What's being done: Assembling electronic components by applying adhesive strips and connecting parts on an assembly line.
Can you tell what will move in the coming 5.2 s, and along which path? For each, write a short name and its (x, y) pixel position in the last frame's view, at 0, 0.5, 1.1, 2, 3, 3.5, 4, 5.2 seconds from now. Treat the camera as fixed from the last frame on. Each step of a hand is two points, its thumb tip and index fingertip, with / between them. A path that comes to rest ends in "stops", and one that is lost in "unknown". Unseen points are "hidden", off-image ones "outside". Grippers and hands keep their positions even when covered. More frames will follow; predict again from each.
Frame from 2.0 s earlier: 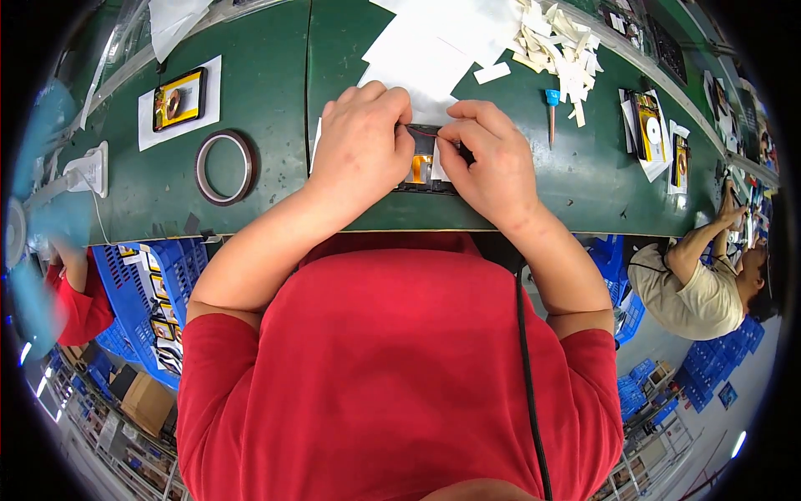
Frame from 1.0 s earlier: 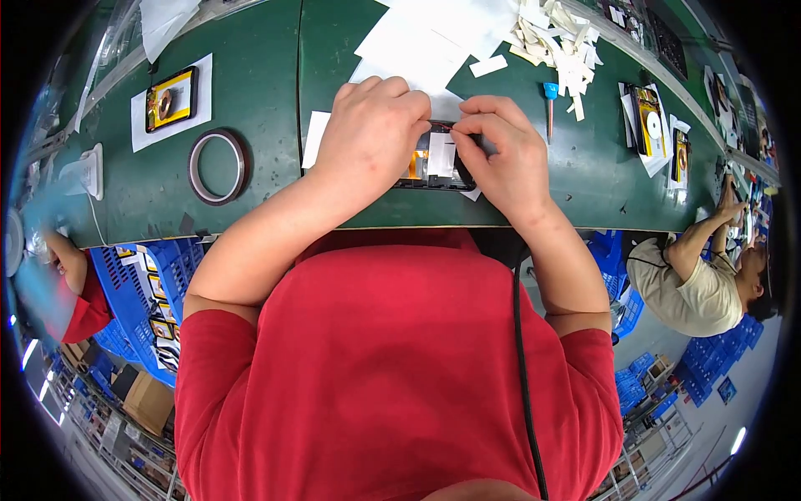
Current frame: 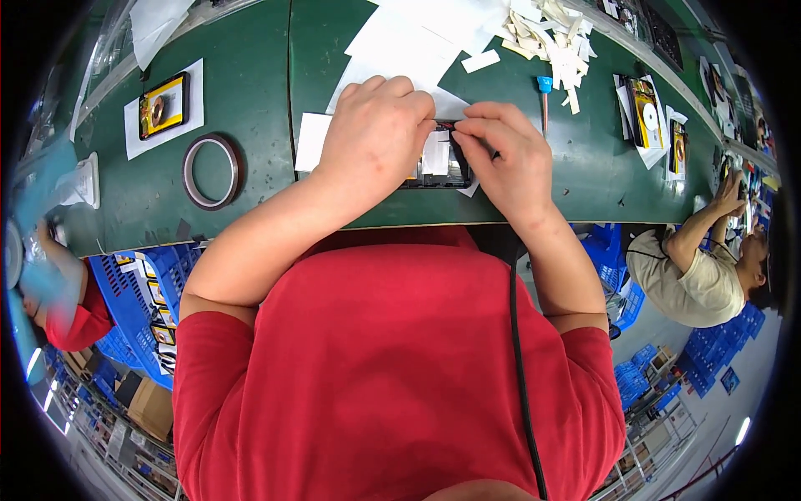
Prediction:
yellow-edged battery with copper coil: (319, 143) (319, 142) (324, 152) (324, 146) (312, 131) hidden hidden (313, 122)
left hand: (425, 124)/(420, 121) (425, 123)/(419, 122) (430, 125)/(427, 122) (424, 126)/(425, 122) (401, 123)/(402, 113) (387, 118)/(386, 107) (387, 118)/(385, 112) (416, 122)/(412, 114)
right hand: (463, 136)/(467, 126) (449, 175)/(453, 136) (464, 149)/(459, 128) (460, 130)/(466, 127) (440, 125)/(452, 121) (434, 125)/(450, 122) (428, 121)/(436, 118) (447, 126)/(444, 115)

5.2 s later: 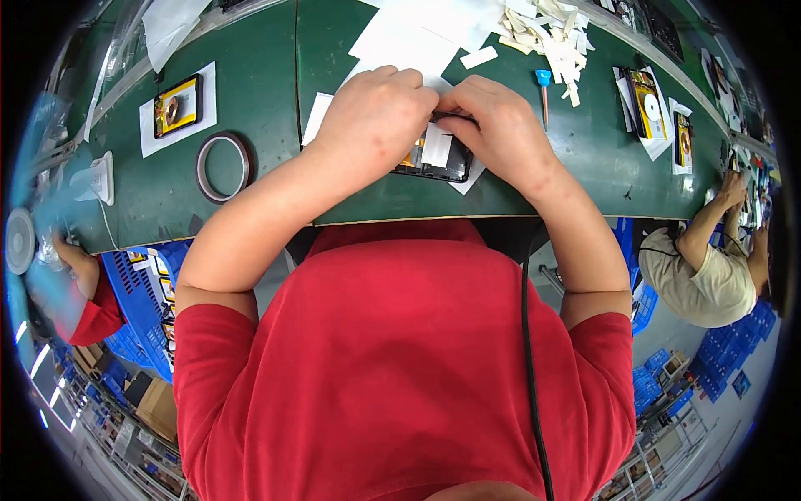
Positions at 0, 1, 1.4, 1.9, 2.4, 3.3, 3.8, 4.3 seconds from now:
yellow-edged battery with copper coil: (320, 120) (320, 104) (320, 98) (321, 105) (321, 111) (322, 116) (320, 115) hidden
left hand: (420, 118)/(416, 111) (397, 112)/(402, 102) (396, 109)/(399, 104) (398, 112)/(398, 107) (417, 114)/(418, 104) (417, 113)/(415, 107) (414, 117)/(414, 108) (402, 117)/(398, 104)
right hand: (449, 122)/(447, 111) (444, 118)/(451, 117) (437, 118)/(443, 113) (439, 118)/(449, 116) (441, 116)/(446, 111) (459, 120)/(456, 113) (448, 121)/(450, 113) (460, 136)/(444, 123)

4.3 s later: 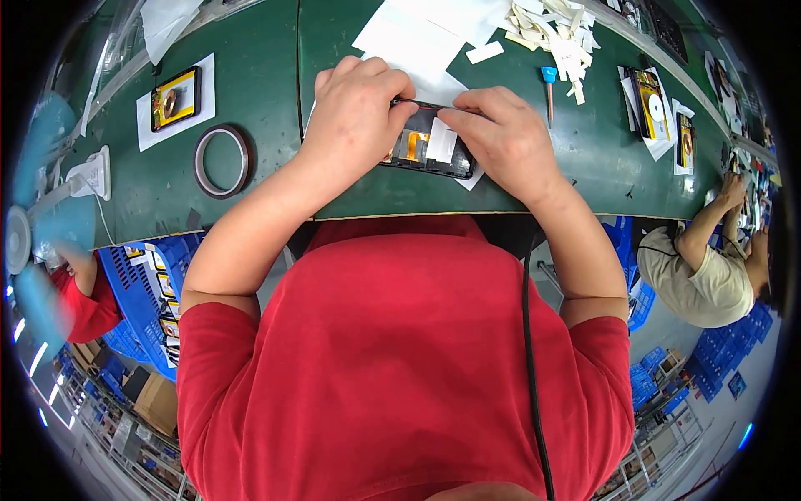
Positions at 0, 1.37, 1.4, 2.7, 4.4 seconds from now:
white adhesive backing strip: (437, 139) hidden hidden (475, 143) (581, 49)
left hand: (405, 111)/(401, 97) (401, 171)/(413, 167) (402, 170)/(413, 167) (407, 166)/(417, 164) (405, 161)/(411, 162)
right hand: (464, 131)/(448, 118) (450, 157)/(454, 152) (451, 156)/(455, 151) (464, 134)/(465, 130) (588, 35)/(582, 25)

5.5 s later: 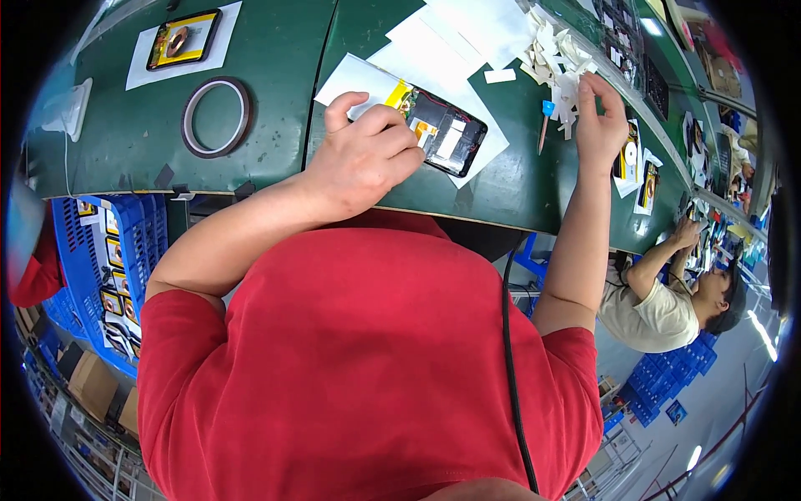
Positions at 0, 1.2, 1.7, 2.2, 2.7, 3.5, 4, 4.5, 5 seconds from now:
white adhesive backing strip: (448, 144) (445, 144) (465, 143) (550, 75) hidden hidden hidden hidden hidden
right hand: (578, 85)/(578, 78) (462, 159)/(462, 157) (467, 146)/(468, 141) (551, 86)/(550, 78) (475, 135)/(476, 129) (474, 126)/(476, 126) (477, 122)/(475, 120) (467, 139)/(474, 140) (494, 103)/(494, 97)

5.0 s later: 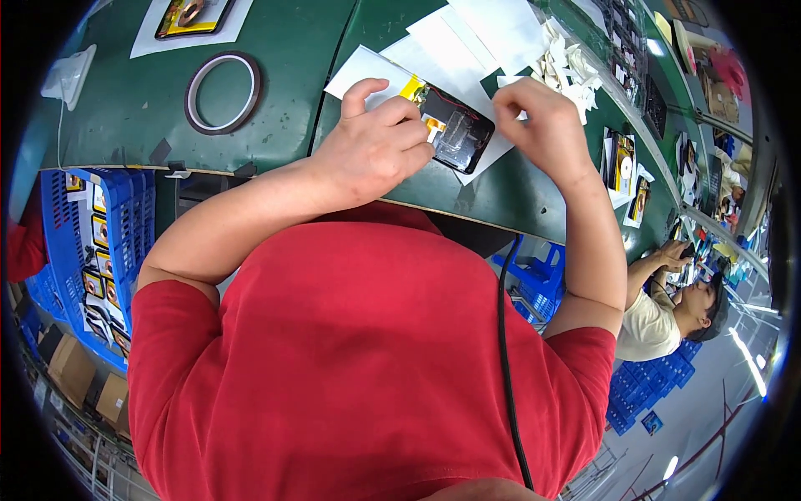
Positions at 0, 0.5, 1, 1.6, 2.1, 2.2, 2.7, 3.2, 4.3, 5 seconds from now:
black plastic device housing: (447, 127) (444, 127) (438, 102) (434, 102) (429, 102) (429, 103) (444, 108) (453, 111) stops
yellow-edged battery with copper coil: (372, 79) (372, 76) (414, 31) (414, 32) (434, 32) (433, 34) (399, 27) (477, 105) (462, 123) (459, 123)
white paper underlay sheet: (453, 99) (453, 99) (436, 145) (440, 153) (432, 151) (432, 151) (457, 154) (483, 151) (465, 152) (465, 152)
left hand: (411, 153)/(418, 154) (399, 153)/(408, 154) (393, 104)/(402, 106) (435, 167)/(448, 139) (423, 158)/(429, 152) (421, 158)/(428, 153) (418, 165)/(429, 150) (404, 118)/(445, 64) (413, 136)/(458, 84) (399, 133)/(453, 74)
right hand: (505, 107)/(505, 101) (559, 116)/(553, 108) (469, 185)/(465, 169) (470, 154)/(474, 136) (452, 153)/(463, 139) (458, 124)/(478, 108) (385, 37)/outside (475, 135)/(499, 95) (466, 162)/(489, 124) (466, 160)/(476, 128)

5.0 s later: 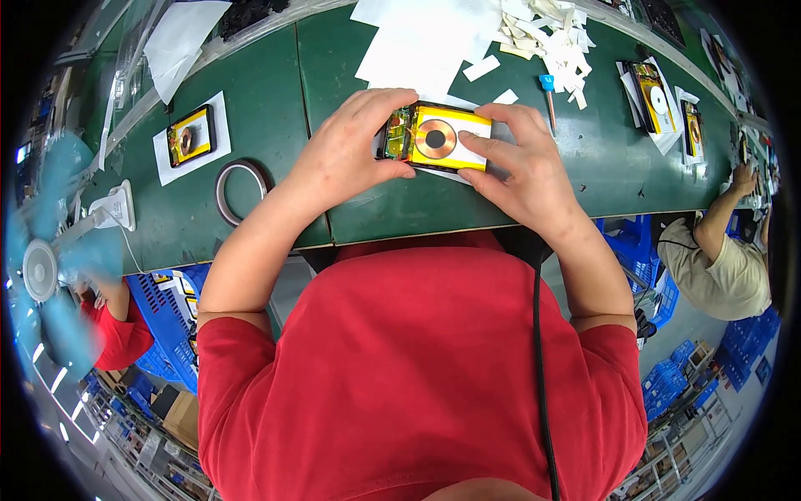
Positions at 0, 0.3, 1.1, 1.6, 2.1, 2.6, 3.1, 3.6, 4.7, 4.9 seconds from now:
yellow-edged battery with copper coil: (449, 138) (447, 138) (446, 139) (446, 140) (445, 141) (447, 140) (433, 154) (434, 154) (438, 144) (445, 148)
white paper underlay sheet: (458, 173) (458, 173) (458, 173) (458, 173) (458, 173) (489, 156) (455, 196) (454, 203) (467, 210) (474, 190)
left hand: (402, 169)/(418, 94) (406, 167)/(419, 97) (405, 169)/(430, 132) (402, 174)/(433, 133) (401, 173)/(431, 126) (406, 170)/(424, 106) (425, 190)/(423, 101) (425, 184)/(443, 93) (438, 184)/(415, 85) (421, 180)/(414, 93)
right hand: (474, 170)/(465, 137) (469, 177)/(456, 139) (462, 184)/(460, 140) (474, 182)/(466, 148) (482, 184)/(476, 155) (484, 175)/(481, 118) (474, 177)/(465, 142) (478, 157)/(471, 147) (454, 188)/(458, 136) (464, 189)/(466, 133)

